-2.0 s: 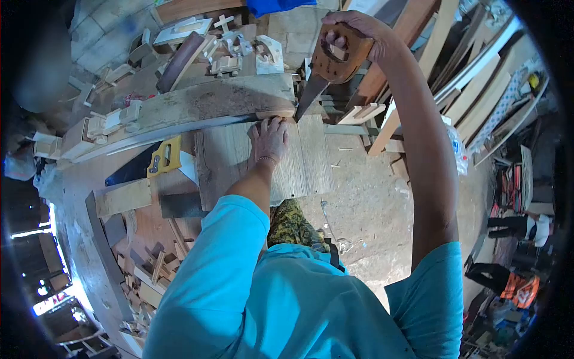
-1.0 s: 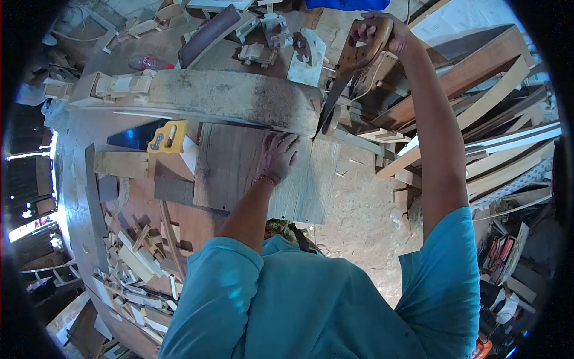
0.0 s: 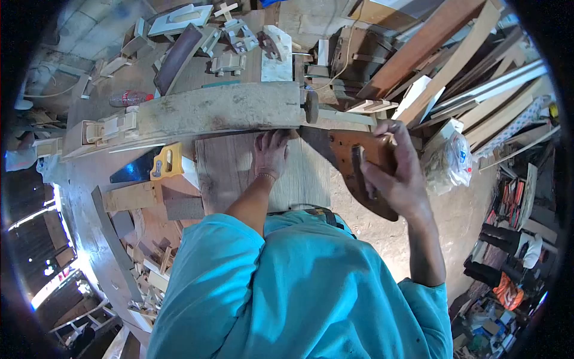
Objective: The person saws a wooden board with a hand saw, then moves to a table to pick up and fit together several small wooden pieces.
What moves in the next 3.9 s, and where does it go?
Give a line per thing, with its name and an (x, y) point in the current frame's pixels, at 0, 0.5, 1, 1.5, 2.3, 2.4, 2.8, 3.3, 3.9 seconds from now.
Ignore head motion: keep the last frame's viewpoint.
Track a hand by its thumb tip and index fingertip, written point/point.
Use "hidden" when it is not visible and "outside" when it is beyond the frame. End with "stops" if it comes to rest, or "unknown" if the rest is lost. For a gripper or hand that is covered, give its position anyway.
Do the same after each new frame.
hand saw with brown wooden handle: (343, 157) (316, 208) (312, 216) (327, 215) (318, 215) (317, 213) (316, 216) (315, 215) (313, 219)
right hand: (365, 164)/(376, 133) (310, 248)/(331, 228) (307, 245)/(321, 232) (330, 241)/(340, 226) (317, 242)/(331, 229) (316, 243)/(329, 230) (313, 245)/(328, 232) (311, 246)/(326, 233) (311, 249)/(325, 236)

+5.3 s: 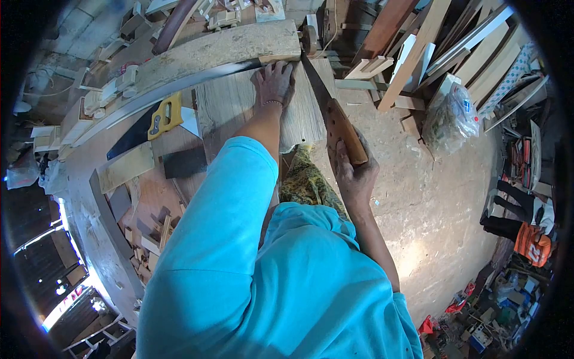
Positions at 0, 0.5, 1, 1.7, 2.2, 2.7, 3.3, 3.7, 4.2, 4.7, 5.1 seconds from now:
hand saw with brown wooden handle: (332, 108) (332, 110) (336, 101) (332, 112) (330, 116) (330, 119) (324, 104) (327, 111) (327, 112) (332, 106) (328, 94)
left hand: (284, 77)/(289, 65) (288, 77)/(289, 67) (291, 79)/(293, 68) (292, 85)/(295, 75) (290, 89)/(295, 73) (290, 81)/(296, 72) stops
right hand: (341, 146)/(352, 129) (340, 149)/(351, 131) (346, 140)/(357, 122) (341, 152)/(354, 134) (338, 157)/(350, 139) (333, 163)/(346, 142) (327, 142)/(341, 122) (333, 149)/(346, 129) (317, 159)/(343, 129) (328, 149)/(347, 124) (329, 134)/(342, 113)

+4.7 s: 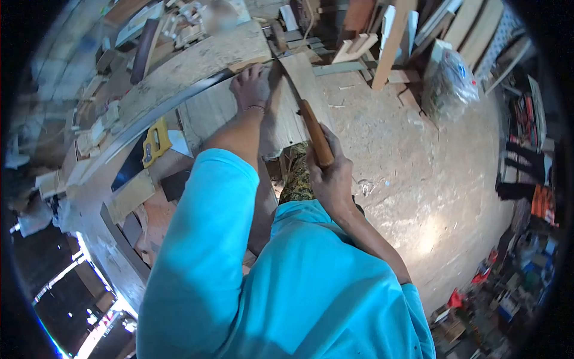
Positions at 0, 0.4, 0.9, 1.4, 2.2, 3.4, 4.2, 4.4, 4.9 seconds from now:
hand saw with brown wooden handle: (303, 107) (299, 93) (299, 92) (308, 84) (282, 59) (292, 73) (299, 73) (299, 91) (290, 74)
right hand: (307, 153)/(323, 123) (307, 136)/(318, 110) (294, 140)/(314, 110) (308, 129)/(323, 99) (292, 91)/(303, 76) (292, 115)/(304, 97) (298, 104)/(311, 89) (301, 131)/(312, 112) (299, 102)/(310, 89)

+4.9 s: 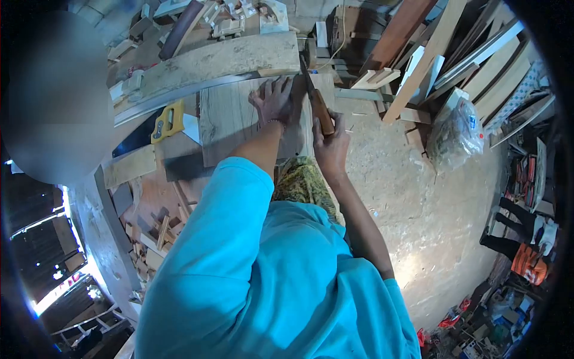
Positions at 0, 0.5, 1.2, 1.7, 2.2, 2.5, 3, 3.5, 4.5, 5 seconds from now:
hand saw with brown wooden handle: (315, 94) (315, 106) (319, 128) (321, 124) (317, 115) (320, 126) (326, 124) (316, 89) (330, 113) (337, 113)
right hand: (316, 122)/(329, 113) (318, 141)/(331, 130) (320, 157)/(334, 145) (322, 163)/(335, 150) (320, 153)/(334, 140) (322, 164)/(336, 152) (329, 162)/(341, 150) (319, 115)/(329, 108) (320, 154)/(338, 135) (327, 150)/(346, 132)

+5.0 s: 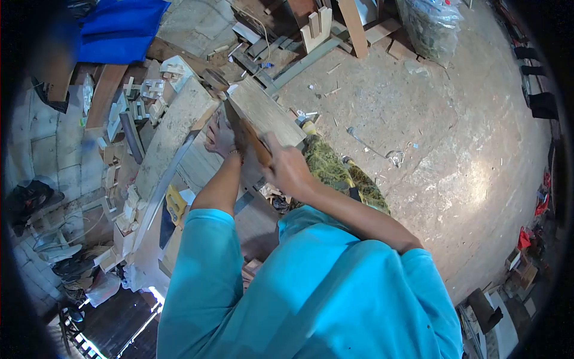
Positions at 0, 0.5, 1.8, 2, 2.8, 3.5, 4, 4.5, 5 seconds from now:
hand saw with brown wooden handle: (244, 126) (239, 132) (243, 139) (250, 140) (230, 136) (235, 143) (234, 126) (234, 127) (228, 125)
left hand: (230, 121)/(221, 109) (224, 133)/(214, 122) (227, 129)/(218, 120) (226, 128)/(215, 118) (227, 126)/(215, 116) (228, 123)/(217, 113) (232, 129)/(219, 120) (261, 153)/(243, 141) (252, 156)/(240, 144)
right hand: (264, 161)/(265, 133) (264, 171)/(261, 142) (267, 180)/(266, 147) (275, 180)/(274, 149) (250, 167)/(251, 145) (260, 185)/(258, 157) (256, 159)/(255, 134) (251, 157)/(252, 138) (247, 153)/(248, 133)

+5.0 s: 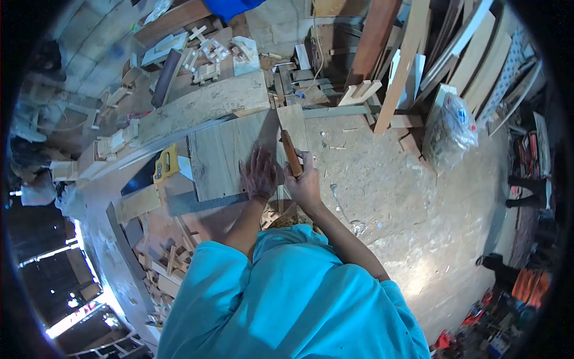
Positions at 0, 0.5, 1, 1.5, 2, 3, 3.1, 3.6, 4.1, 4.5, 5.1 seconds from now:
hand saw with brown wooden handle: (283, 136) (279, 142) (280, 167) (280, 160) (272, 141) (285, 185) (280, 156) (281, 169) (286, 180) (283, 179) (292, 199)
right hand: (285, 166)/(295, 152) (286, 163)/(293, 152) (287, 189)/(294, 174) (288, 179)/(294, 166) (278, 156)/(281, 146) (295, 212)/(303, 195) (289, 174)/(295, 161) (288, 191)/(295, 176) (293, 209)/(302, 190) (287, 209)/(296, 190) (295, 228)/(304, 211)

